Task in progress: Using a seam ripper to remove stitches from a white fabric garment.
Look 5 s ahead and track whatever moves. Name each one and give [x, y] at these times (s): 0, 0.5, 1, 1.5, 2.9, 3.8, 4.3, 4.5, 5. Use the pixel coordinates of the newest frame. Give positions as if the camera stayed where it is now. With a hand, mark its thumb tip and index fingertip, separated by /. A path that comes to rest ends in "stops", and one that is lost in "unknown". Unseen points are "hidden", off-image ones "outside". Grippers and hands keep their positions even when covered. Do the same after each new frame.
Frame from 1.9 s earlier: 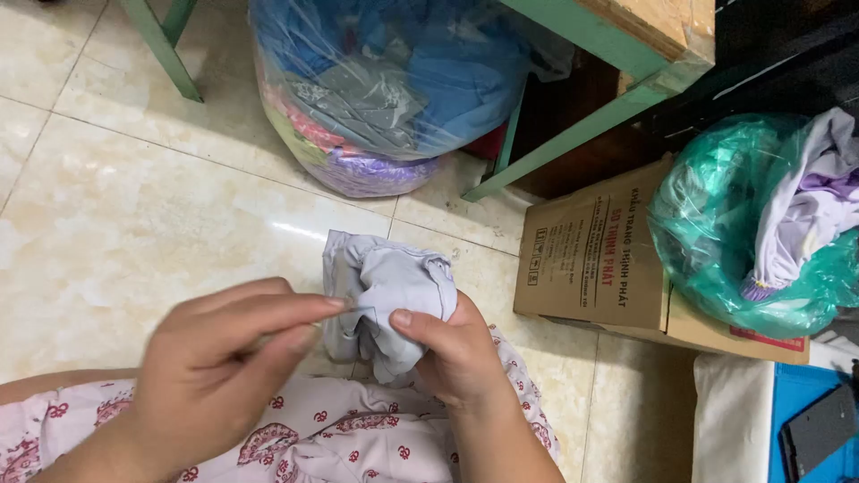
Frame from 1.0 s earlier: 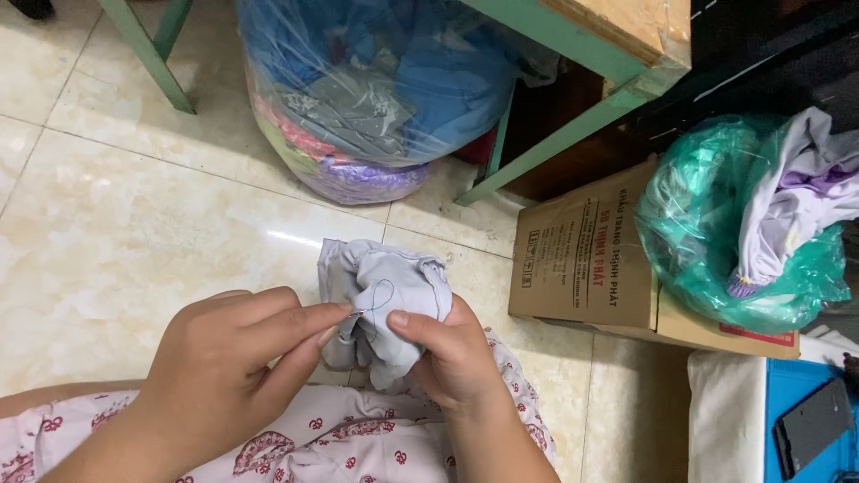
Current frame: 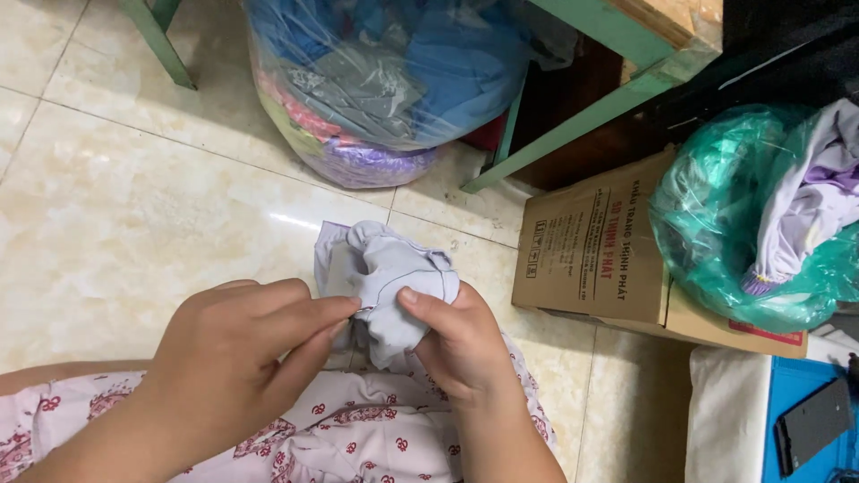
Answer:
seam ripper with cream handle: [344, 318] [342, 312] [281, 333] [342, 312] [352, 314] stops
left hand: [329, 328]/[354, 310] [323, 317]/[351, 301] [310, 336]/[337, 322] [324, 317]/[349, 304] [326, 325]/[352, 308] [333, 326]/[355, 309] [331, 325]/[353, 308] [337, 328]/[359, 314] [327, 323]/[352, 309]

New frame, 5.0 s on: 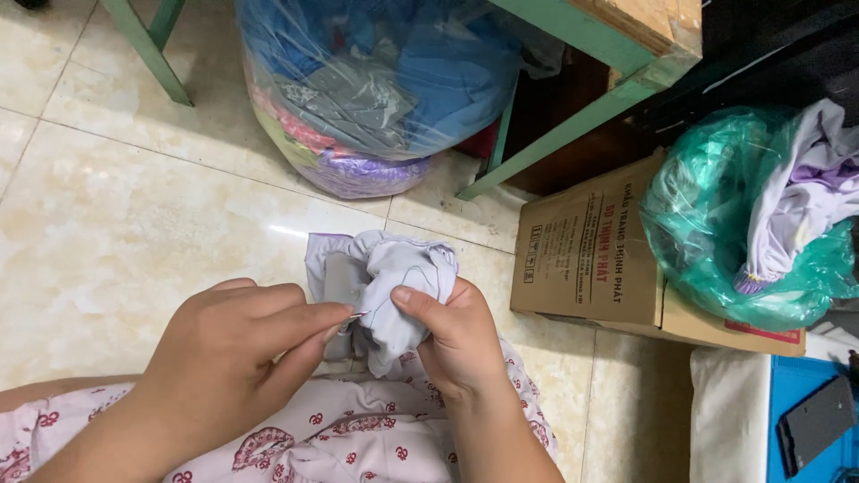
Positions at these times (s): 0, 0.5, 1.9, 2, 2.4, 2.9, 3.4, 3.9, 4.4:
seam ripper with cream handle: [341, 323] [343, 324] [344, 324] [345, 324] [340, 323] [343, 323] [343, 345] [319, 315] [298, 310]
left hand: [321, 330]/[346, 316] [325, 330]/[349, 314] [328, 333]/[354, 317] [326, 331]/[353, 315] [325, 327]/[352, 314] [327, 329]/[354, 313] [332, 342]/[365, 333] [352, 325]/[336, 344] [333, 313]/[316, 335]
right hand: [396, 295]/[391, 279] [392, 295]/[390, 275] [394, 293]/[389, 277] [395, 291]/[391, 276] [395, 290]/[391, 277] [394, 293]/[389, 275] [393, 288]/[388, 281] [389, 298]/[382, 311] [362, 331]/[357, 309]

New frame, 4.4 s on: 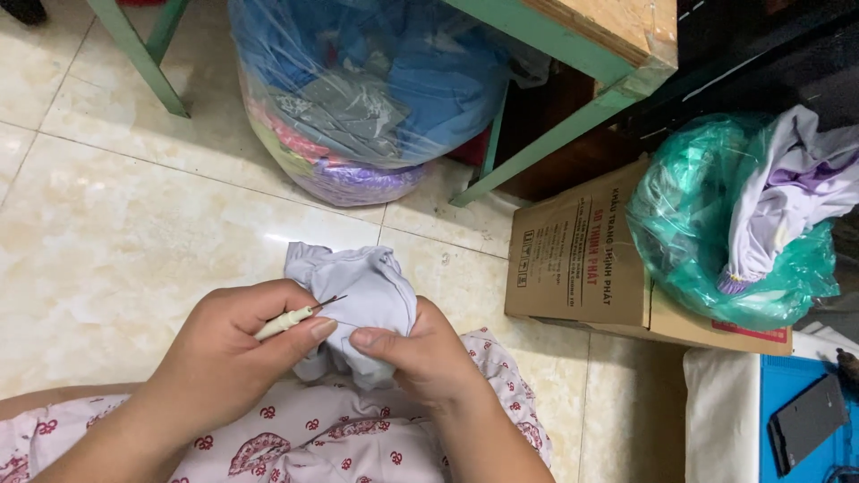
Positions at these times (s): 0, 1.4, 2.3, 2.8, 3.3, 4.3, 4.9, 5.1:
white fabric garment: [360, 301] [381, 307] [377, 306] [373, 304] [357, 303] [381, 307] [375, 306] [367, 310]
seam ripper with cream handle: [293, 318] [345, 334] [344, 341] [305, 322] [287, 312] [344, 327] [291, 365] [261, 313]
left hand: [328, 321]/[311, 343] [331, 341]/[353, 327] [336, 344]/[358, 329] [339, 335]/[330, 348] [322, 317]/[320, 328] [327, 340]/[348, 317] [330, 368]/[344, 350] [291, 326]/[314, 281]
right hand: [357, 339]/[352, 316] [389, 318]/[385, 300] [381, 322]/[376, 297] [365, 333]/[356, 320] [358, 334]/[352, 323] [389, 321]/[381, 304] [371, 327]/[368, 321] [362, 331]/[358, 332]

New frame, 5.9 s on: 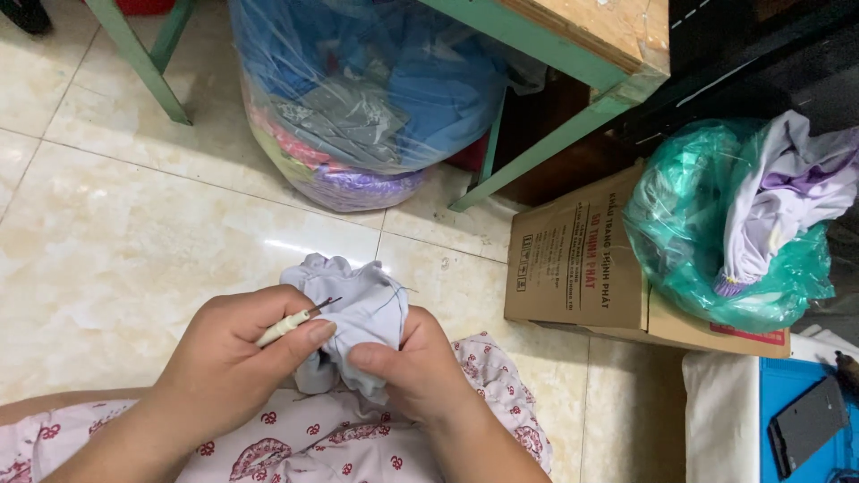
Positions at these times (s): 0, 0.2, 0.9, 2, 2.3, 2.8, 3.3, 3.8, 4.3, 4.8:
white fabric garment: [352, 317] [360, 316] [376, 312] [373, 305] [373, 307] [373, 309] [370, 312] [371, 305] stops
seam ripper with cream handle: [291, 323] [295, 314] [337, 334] [338, 332] [341, 328] [340, 332] [339, 345] [327, 339] [342, 332] [338, 334]
left hand: [324, 327]/[312, 343] [329, 316]/[323, 318] [317, 347]/[339, 327] [318, 345]/[349, 324] [315, 341]/[342, 321] [319, 342]/[344, 325] [325, 349]/[357, 334] [305, 353]/[338, 330] [317, 348]/[345, 326] [316, 344]/[344, 327]
right hand: [353, 352]/[348, 342] [364, 338]/[354, 321] [387, 324]/[376, 306] [385, 318]/[377, 320] [388, 316]/[376, 315] [388, 317]/[374, 308] [379, 320]/[371, 323] [384, 319]/[379, 306] [389, 316]/[384, 301] [381, 319]/[383, 313]

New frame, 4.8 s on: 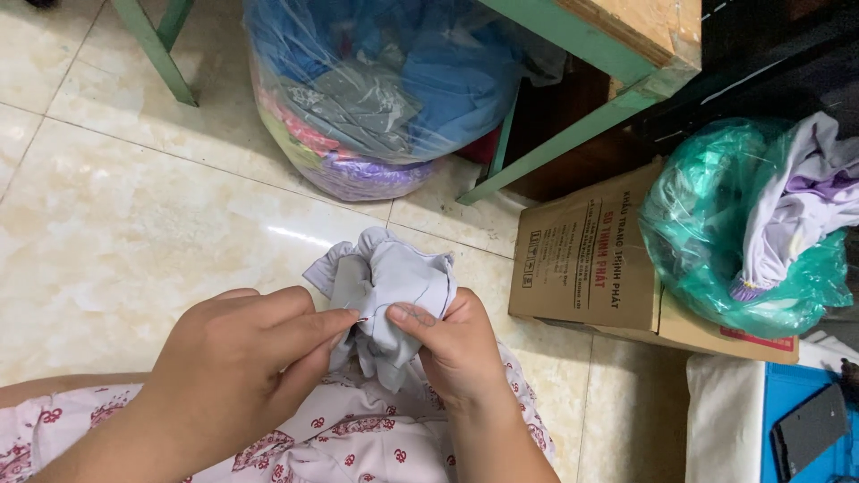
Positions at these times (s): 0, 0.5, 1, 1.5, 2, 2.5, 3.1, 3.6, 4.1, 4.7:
seam ripper with cream handle: [349, 326] [354, 337] [352, 334] [350, 331] [348, 328] [334, 331] [157, 246] [347, 329] [349, 339] hidden
left hand: [327, 336]/[355, 320] [345, 343]/[374, 326] [357, 357]/[386, 343] [343, 356]/[373, 333] [329, 343]/[353, 325] [360, 326]/[357, 306] [200, 230]/[189, 209] [331, 342]/[350, 324] [340, 346]/[355, 334] [350, 353]/[371, 345]
right hand: [390, 312]/[392, 306] [385, 318]/[386, 313] [388, 321]/[393, 318] [390, 316]/[390, 311] [402, 297]/[389, 283] [377, 317]/[374, 311] [390, 308]/[381, 298] [397, 305]/[385, 284] [391, 309]/[383, 290] [374, 315]/[371, 302]

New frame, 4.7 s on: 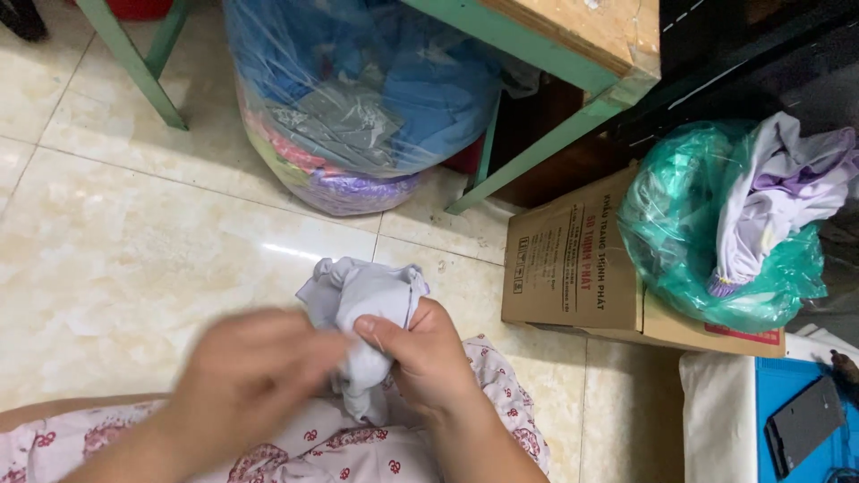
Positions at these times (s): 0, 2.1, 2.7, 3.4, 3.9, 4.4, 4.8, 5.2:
white fabric garment: [365, 317] [412, 279] [373, 298] [371, 301] [372, 293] [358, 299] [373, 303] [376, 296]
seam ripper with cream handle: hidden hidden [317, 318] [309, 315] [169, 281] [278, 195] [351, 137] [414, 87]
right hand: [361, 325]/[358, 312] [445, 264]/[434, 247] [386, 294]/[376, 286] [377, 300]/[363, 290] [389, 289]/[371, 291] [368, 292]/[364, 281] [365, 291]/[364, 281] [390, 273]/[370, 292]

